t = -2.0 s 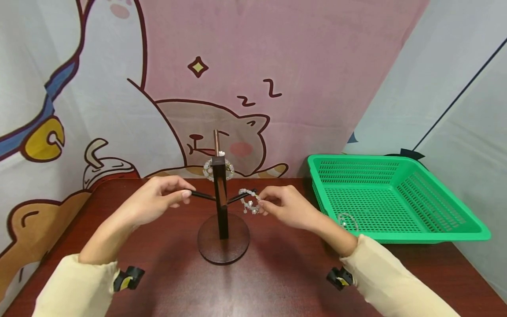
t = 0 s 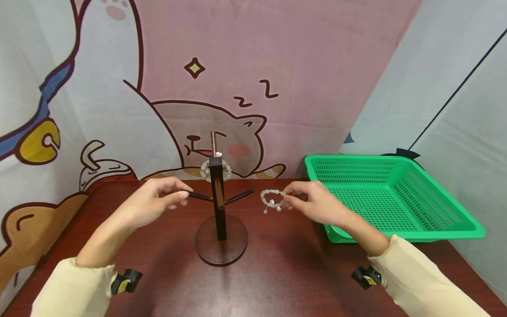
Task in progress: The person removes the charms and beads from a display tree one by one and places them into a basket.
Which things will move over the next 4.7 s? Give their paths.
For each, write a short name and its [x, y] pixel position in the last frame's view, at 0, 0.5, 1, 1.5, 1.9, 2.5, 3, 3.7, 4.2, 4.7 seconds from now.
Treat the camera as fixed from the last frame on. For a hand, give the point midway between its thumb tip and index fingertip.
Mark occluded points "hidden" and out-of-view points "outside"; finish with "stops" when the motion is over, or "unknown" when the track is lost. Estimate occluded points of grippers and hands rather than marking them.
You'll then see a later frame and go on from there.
clear bead bracelet with dangling charms: [273, 200] [287, 199] [307, 198] [333, 197] [345, 198] [360, 211] [364, 220] [345, 216] stops
right hand: [289, 201] [304, 201] [324, 200] [350, 200] [364, 201] [380, 213] [381, 220] [379, 214] [365, 209] [342, 204]

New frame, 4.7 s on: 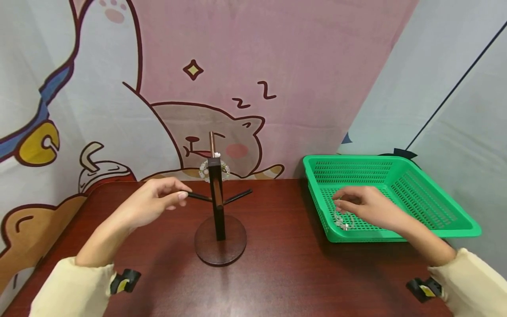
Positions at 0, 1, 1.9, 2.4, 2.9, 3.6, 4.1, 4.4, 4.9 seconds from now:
right hand: [340, 204] [287, 204] [252, 197] [251, 197] [251, 197] [252, 197] [254, 200] [258, 203] [264, 205]

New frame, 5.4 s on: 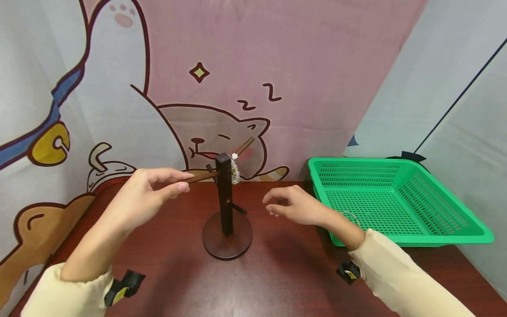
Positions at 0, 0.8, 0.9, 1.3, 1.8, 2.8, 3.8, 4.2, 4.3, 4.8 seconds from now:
pale bead bracelet with white flower charm: [234, 170] [234, 170] [234, 170] [235, 170] [235, 169] [239, 163] [251, 152] [255, 147] [255, 147] [260, 143]
right hand: [270, 208] [254, 191] [251, 189] [243, 182] [243, 180] [250, 171] [268, 159] [273, 153] [274, 153] [278, 149]

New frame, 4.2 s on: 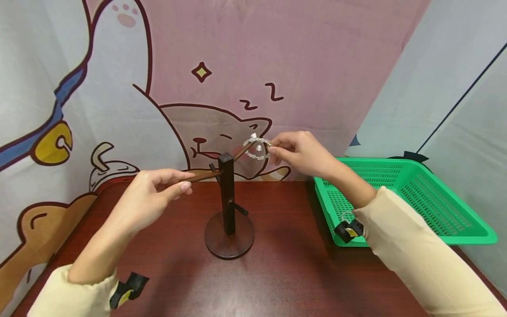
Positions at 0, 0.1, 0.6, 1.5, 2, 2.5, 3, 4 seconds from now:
pale bead bracelet with white flower charm: [257, 147] [257, 146] [262, 143] [273, 159] [294, 170] [333, 182] [370, 207] [351, 220]
right hand: [275, 154] [276, 153] [280, 149] [289, 157] [310, 170] [350, 183] [388, 207] unknown

